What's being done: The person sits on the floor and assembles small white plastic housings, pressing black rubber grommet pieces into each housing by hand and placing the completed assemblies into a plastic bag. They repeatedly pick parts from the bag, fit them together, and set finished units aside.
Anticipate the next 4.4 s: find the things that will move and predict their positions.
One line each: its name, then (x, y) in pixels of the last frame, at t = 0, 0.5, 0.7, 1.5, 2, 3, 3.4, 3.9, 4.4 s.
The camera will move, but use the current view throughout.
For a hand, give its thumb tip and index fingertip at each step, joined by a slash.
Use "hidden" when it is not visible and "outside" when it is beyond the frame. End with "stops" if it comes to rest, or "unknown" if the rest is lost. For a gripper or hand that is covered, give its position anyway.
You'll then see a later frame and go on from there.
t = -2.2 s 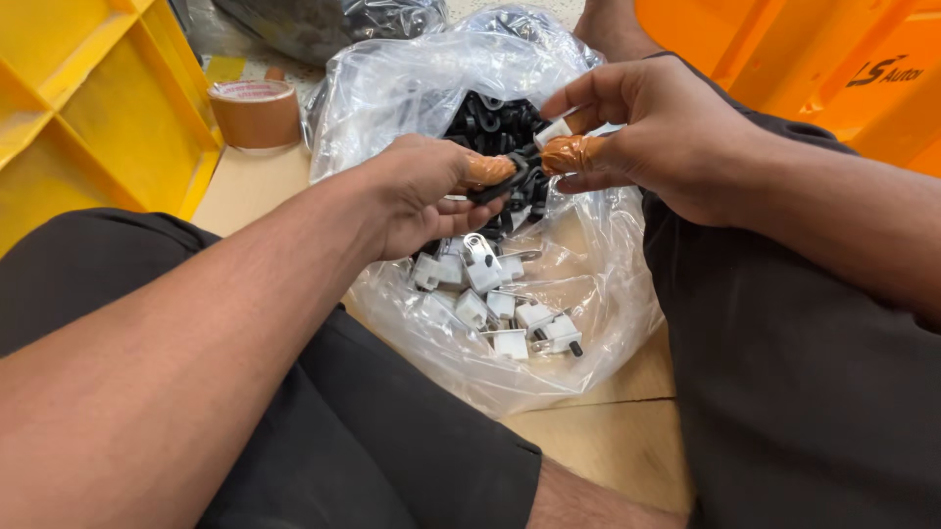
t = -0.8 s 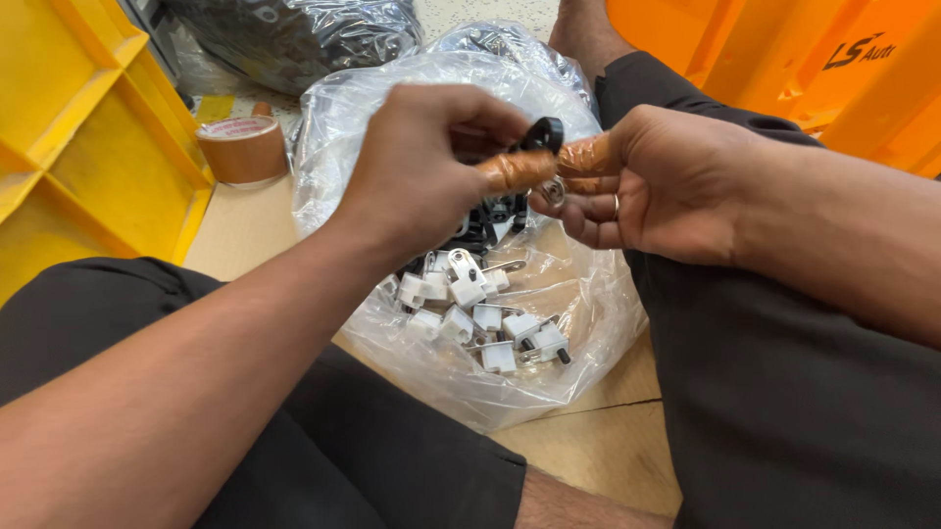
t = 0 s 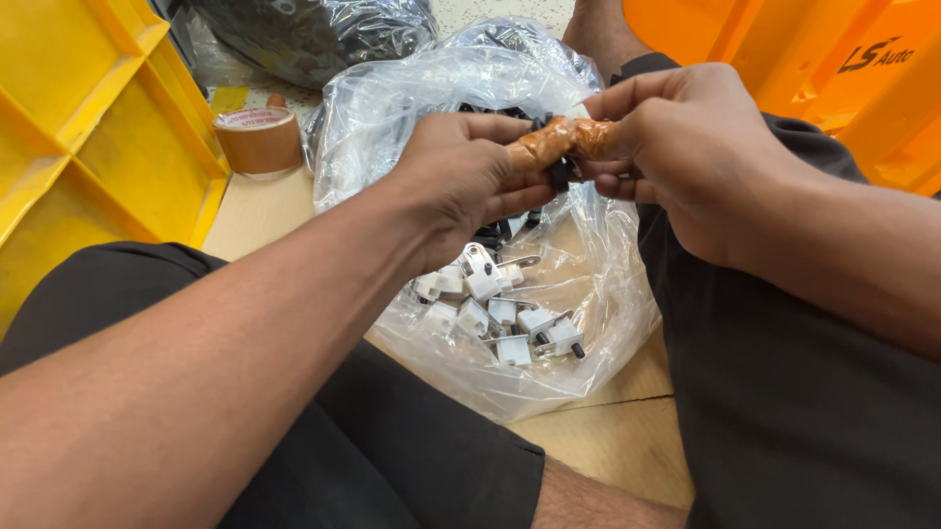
white plastic switch housing: (578, 116) (553, 150) (563, 166) (576, 155) (578, 185) (525, 141) (513, 149) (548, 136) (556, 127)
black rubber grommet: (559, 165) (536, 172) (559, 197) (574, 182) (568, 211) (562, 181) (560, 168) (587, 178) (590, 165)
left hand: (546, 147)/(551, 138) (518, 140)/(533, 145) (531, 142)/(552, 159) (557, 117)/(579, 138) (570, 153)/(575, 171) (551, 145)/(540, 138) (546, 154)/(555, 131) (568, 153)/(587, 151) (578, 140)/(591, 148)
right hand: (590, 135)/(578, 116) (585, 118)/(566, 116) (579, 108)/(559, 109) (585, 96)/(552, 117) (578, 124)/(552, 125) (562, 126)/(549, 142) (550, 131)/(542, 142) (571, 128)/(561, 135) (582, 105)/(553, 106)

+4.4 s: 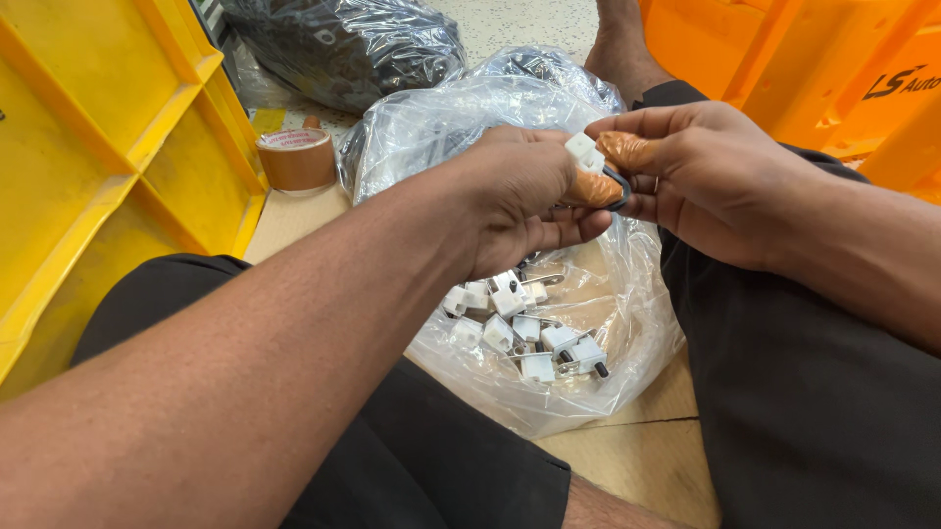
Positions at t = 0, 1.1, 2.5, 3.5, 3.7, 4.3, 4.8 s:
white plastic switch housing: hidden hidden (473, 166) (530, 171) (559, 179) (582, 178) (619, 204)
left hand: (607, 165)/(618, 173) (608, 179)/(598, 152) (474, 178)/(487, 173) (533, 175)/(536, 175) (567, 194)/(552, 184) (509, 167)/(519, 166) (550, 204)/(551, 212)
right hand: (610, 132)/(582, 133) (644, 145)/(628, 161) (525, 224)/(511, 189) (594, 124)/(580, 124) (613, 151)/(591, 160) (591, 186)/(578, 171) (621, 218)/(619, 193)

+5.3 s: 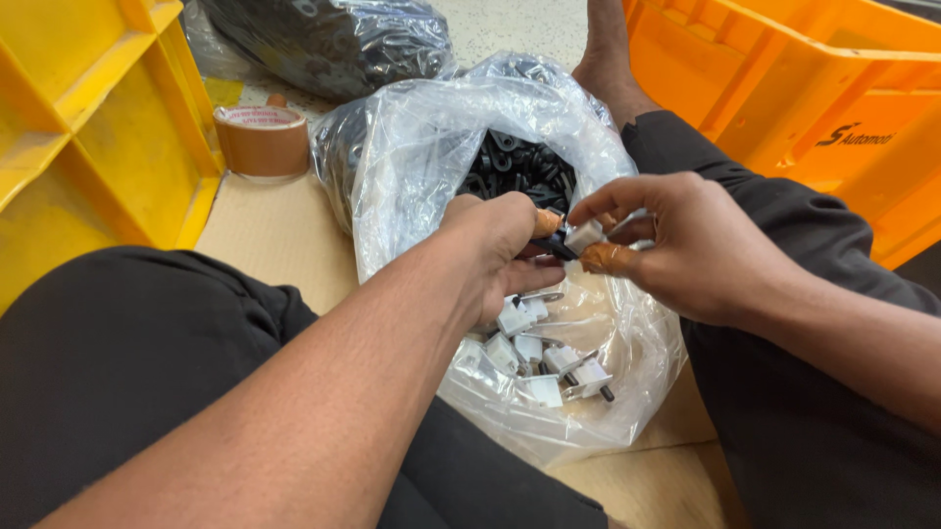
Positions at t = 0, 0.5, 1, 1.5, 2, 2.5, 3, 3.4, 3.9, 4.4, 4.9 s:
white plastic switch housing: (585, 238) (615, 179) (623, 205) (617, 181) (602, 154) (592, 163) (623, 205) (625, 194) (630, 203) (636, 234) (627, 267)
black rubber grommet: (556, 245) (583, 169) (604, 194) (605, 209) (595, 197) (590, 190) (620, 231) (622, 220) (627, 226) (624, 257) (617, 286)
left hand: (541, 218)/(552, 232) (576, 181)/(595, 180) (577, 177)/(581, 182) (584, 186)/(600, 205) (579, 170)/(593, 157) (573, 177)/(584, 150) (606, 188)/(621, 204) (598, 184)/(610, 194) (616, 188)/(628, 198) (628, 211)/(632, 223) (627, 240)/(625, 250)
right hand: (583, 260)/(576, 216) (637, 200)/(608, 177) (634, 203)/(611, 200) (626, 196)/(621, 179) (626, 175)/(611, 164) (625, 184)/(602, 188) (644, 173)/(618, 167) (634, 186)/(615, 173) (645, 183)/(618, 176) (640, 186)/(616, 187) (621, 199)/(604, 211)

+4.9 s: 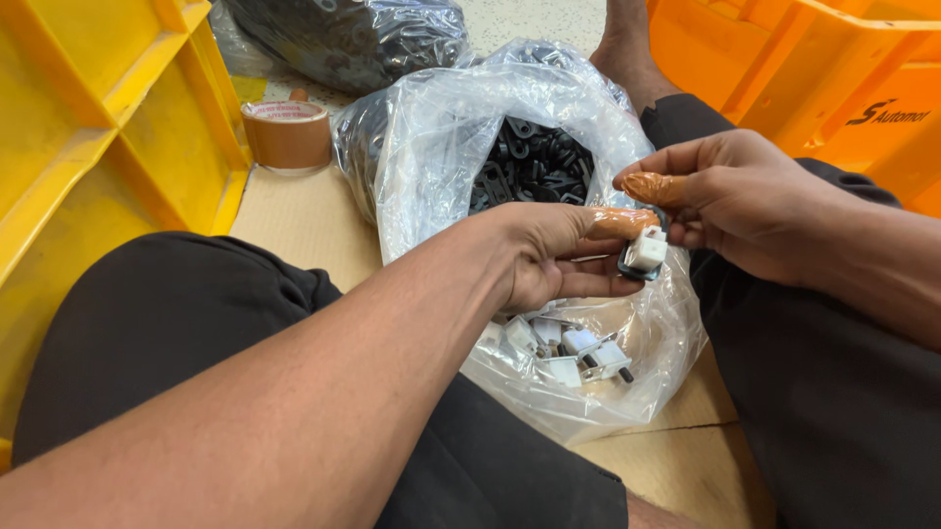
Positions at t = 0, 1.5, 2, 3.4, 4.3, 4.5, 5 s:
white plastic switch housing: (647, 250) (623, 174) (623, 165) hidden hidden hidden hidden
black rubber grommet: (637, 269) (650, 206) (604, 174) hidden hidden hidden hidden
white plastic switch housing: (610, 359) (610, 359) (610, 359) (607, 347) (660, 183) (663, 178) (651, 168)
black rubber grommet: hidden hidden hidden hidden (583, 213) (599, 200) (614, 154)
left hand: (647, 222)/(644, 233) (642, 199)/(651, 200) (657, 192)/(653, 190) (551, 178)/(513, 171) (580, 182)/(601, 189) (596, 179)/(609, 180) (613, 182)/(616, 154)
right hand: (640, 181)/(622, 194) (648, 161)/(629, 163) (669, 157)/(643, 163) (620, 370)/(611, 326) (698, 188)/(666, 169) (680, 158)/(657, 151) (652, 185)/(639, 171)

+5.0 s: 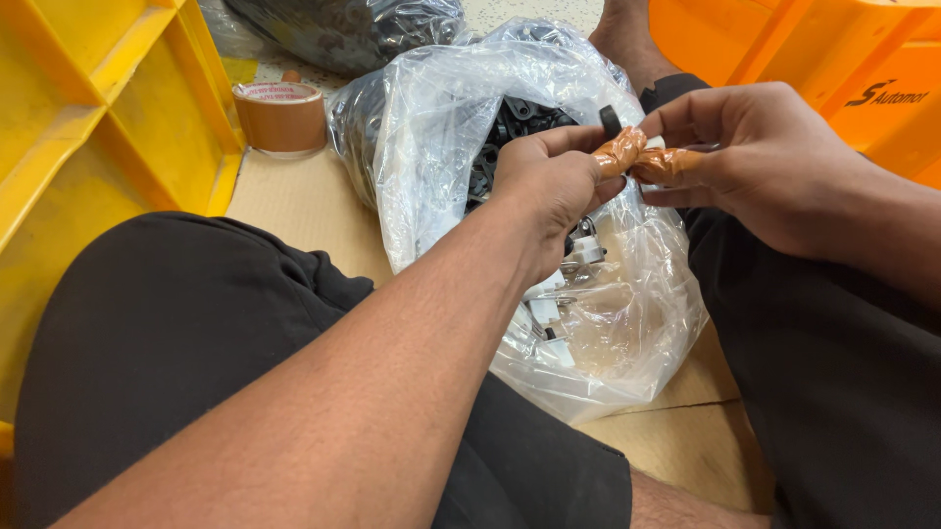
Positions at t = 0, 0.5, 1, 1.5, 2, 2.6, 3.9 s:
white plastic switch housing: (653, 148) (656, 141) (664, 140) (657, 134) (636, 105) (640, 154) (665, 202)
black rubber grommet: (615, 135) (625, 123) (639, 144) (634, 167) (628, 152) (639, 181) (653, 225)
left hand: (614, 164)/(617, 136) (612, 145)/(616, 133) (596, 120)/(598, 137) (614, 157)/(619, 149) (608, 122)/(627, 104) (622, 140)/(638, 152) (656, 171)/(662, 182)
right hand: (653, 166)/(640, 153) (680, 148)/(653, 140) (674, 144)/(654, 141) (665, 144)/(656, 137) (657, 138)/(642, 129) (682, 111)/(657, 117) (664, 139)/(639, 154)

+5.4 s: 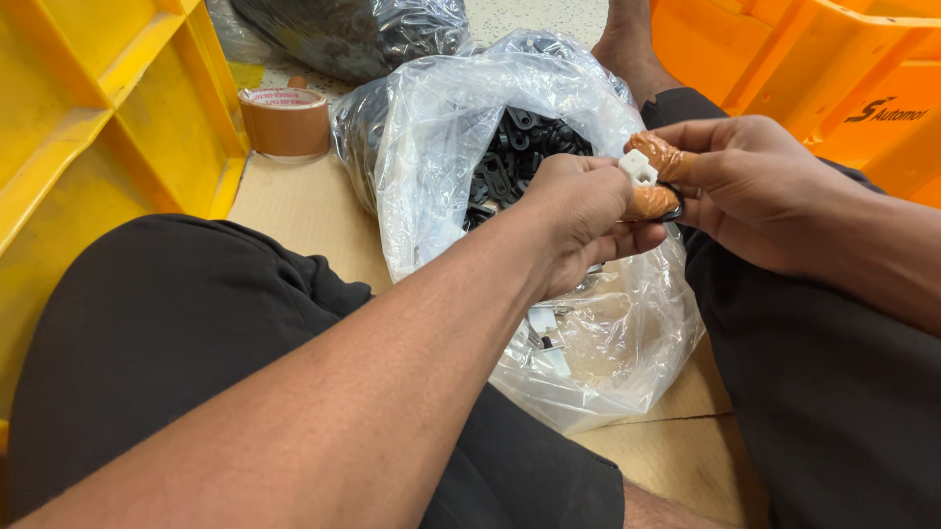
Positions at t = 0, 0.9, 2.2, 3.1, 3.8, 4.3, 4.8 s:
white plastic switch housing: (638, 169) (603, 150) hidden hidden hidden hidden hidden
black rubber grommet: (669, 207) (629, 179) hidden hidden hidden hidden hidden
white plastic switch housing: (586, 260) (586, 260) (586, 260) (621, 167) (618, 175) (646, 142) (655, 181)
black rubber grommet: hidden hidden hidden hidden (601, 192) (615, 124) (648, 147)
left hand: (655, 191)/(666, 195) (599, 165)/(620, 172) (557, 246)/(556, 217) (590, 172)/(595, 184) (593, 176)/(599, 183) (608, 145)/(615, 141) (618, 172)/(625, 147)
right hand: (655, 145)/(634, 151) (649, 163)/(630, 171) (583, 250)/(581, 228) (667, 159)/(649, 150) (639, 197)/(628, 166) (652, 147)/(640, 142) (667, 157)/(639, 168)

